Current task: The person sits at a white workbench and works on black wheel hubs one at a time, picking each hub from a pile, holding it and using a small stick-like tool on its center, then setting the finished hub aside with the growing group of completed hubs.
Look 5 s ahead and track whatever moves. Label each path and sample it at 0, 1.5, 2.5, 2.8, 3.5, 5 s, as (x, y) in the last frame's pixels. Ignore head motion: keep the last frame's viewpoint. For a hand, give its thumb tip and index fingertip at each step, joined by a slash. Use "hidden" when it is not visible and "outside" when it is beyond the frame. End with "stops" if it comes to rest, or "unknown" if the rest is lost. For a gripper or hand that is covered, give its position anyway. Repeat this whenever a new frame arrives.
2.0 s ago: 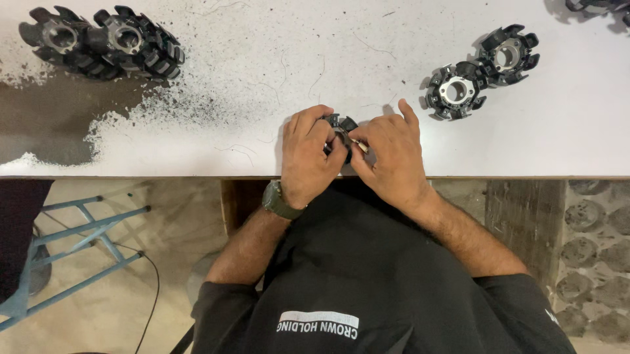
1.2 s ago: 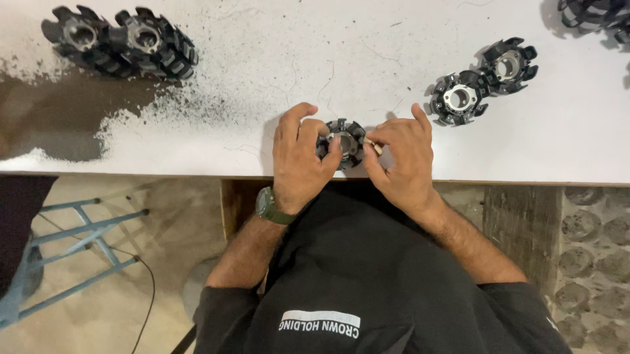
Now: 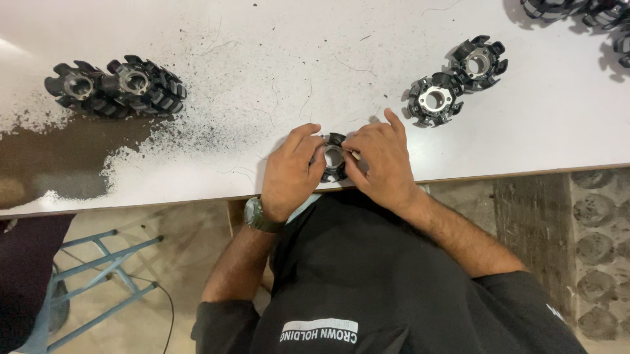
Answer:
small wooden-handled blade tool: (353, 154) (428, 126) (407, 148) (385, 160) (363, 158) (369, 157)
black hub with metal center: (333, 157) (412, 134) (448, 106) stops
black hub with metal center: (134, 80) (134, 80) (339, 152) (342, 151) (342, 155) (341, 157)
black hub with metal center: (434, 99) (442, 89) (457, 54) stops
black hub with metal center: (477, 63) (484, 51) (502, 27) stops
left hand: (323, 152)/(322, 143) (234, 94)/(186, 71) (363, 173)/(352, 104) (352, 161)/(352, 141) (345, 161)/(345, 151) (338, 154)/(335, 137)
right hand: (348, 156)/(346, 145) (421, 127)/(425, 121) (405, 151)/(416, 144) (384, 162)/(389, 154) (361, 159)/(361, 149) (364, 156)/(365, 149)

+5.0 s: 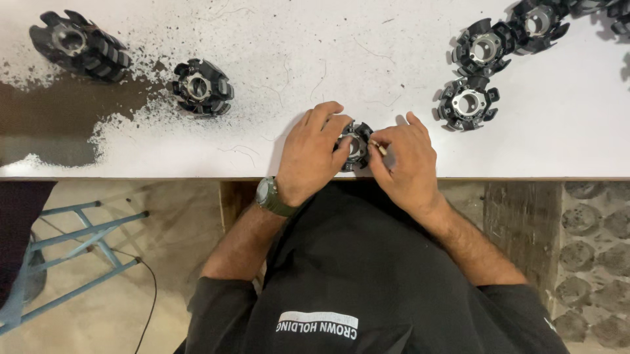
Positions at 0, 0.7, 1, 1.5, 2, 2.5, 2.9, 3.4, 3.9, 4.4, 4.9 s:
small wooden-handled blade tool: (379, 148) (375, 155) (374, 156) (396, 138) (421, 117) (407, 139) (380, 159) (376, 159) stops
black hub with metal center: (349, 146) (357, 149) (357, 149) (358, 149) (429, 42) stops
black hub with metal center: (199, 86) (199, 86) (199, 86) (199, 86) (197, 83) (347, 148) (347, 145) (348, 150) stops
left hand: (346, 142)/(345, 124) (346, 143)/(346, 129) (341, 147)/(342, 136) (344, 152)/(345, 141) (231, 81)/(166, 45) (363, 167)/(357, 96) (349, 157)/(350, 139) (348, 155)/(343, 147) (348, 156)/(347, 145) (352, 154)/(348, 151) (350, 154)/(346, 151)
right hand: (374, 147)/(376, 140) (368, 154)/(370, 145) (367, 157)/(368, 147) (363, 146)/(362, 139) (424, 120)/(433, 113) (406, 144)/(416, 137) (377, 159)/(381, 151) (370, 159)/(372, 149) (368, 161)/(369, 152) stops

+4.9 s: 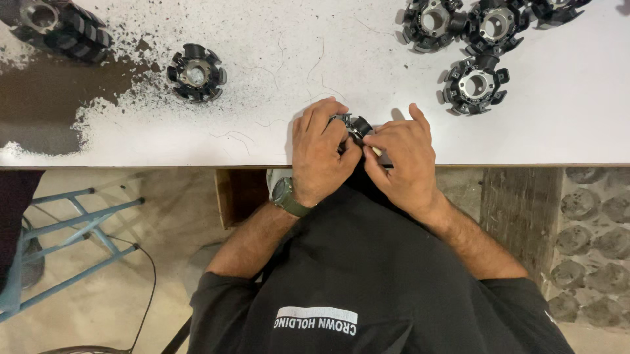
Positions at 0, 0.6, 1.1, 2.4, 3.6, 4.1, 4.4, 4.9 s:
black hub with metal center: (348, 137) (351, 138) (346, 138) (358, 136) (414, 54) stops
black hub with metal center: (196, 73) (196, 73) (196, 73) (196, 73) (349, 134) stops
left hand: (348, 140)/(345, 136) (346, 140)/(335, 126) (345, 139)/(344, 127) (325, 136)/(320, 131) (350, 139)/(348, 121) (346, 138)/(345, 128) (354, 138)/(353, 128) (351, 136)/(345, 132)
right hand: (368, 149)/(368, 140) (374, 143)/(377, 135) (370, 138)/(373, 129) (376, 136)/(375, 130) (376, 140)/(384, 131) (366, 143)/(370, 134) stops

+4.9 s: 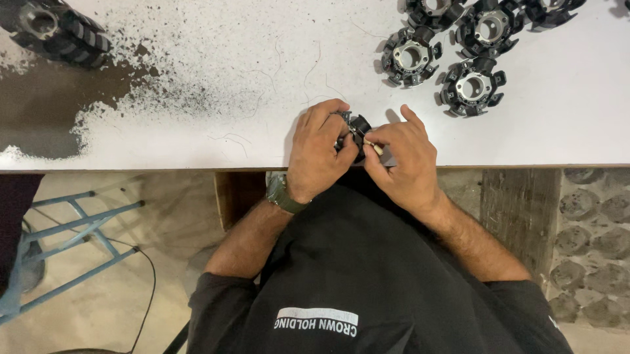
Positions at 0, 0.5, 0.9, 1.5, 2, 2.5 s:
small wooden-handled blade tool: (375, 148) (371, 148) (370, 146) (378, 137) (378, 134) (371, 148)
left hand: (348, 139)/(342, 134) (348, 138)/(344, 133) (342, 136)/(336, 130) (343, 131)/(337, 120) stops
right hand: (367, 146)/(370, 138) (366, 145)/(366, 137) (368, 144)/(368, 137) (372, 134)/(375, 129) (370, 133)/(373, 126) (363, 145)/(367, 137)

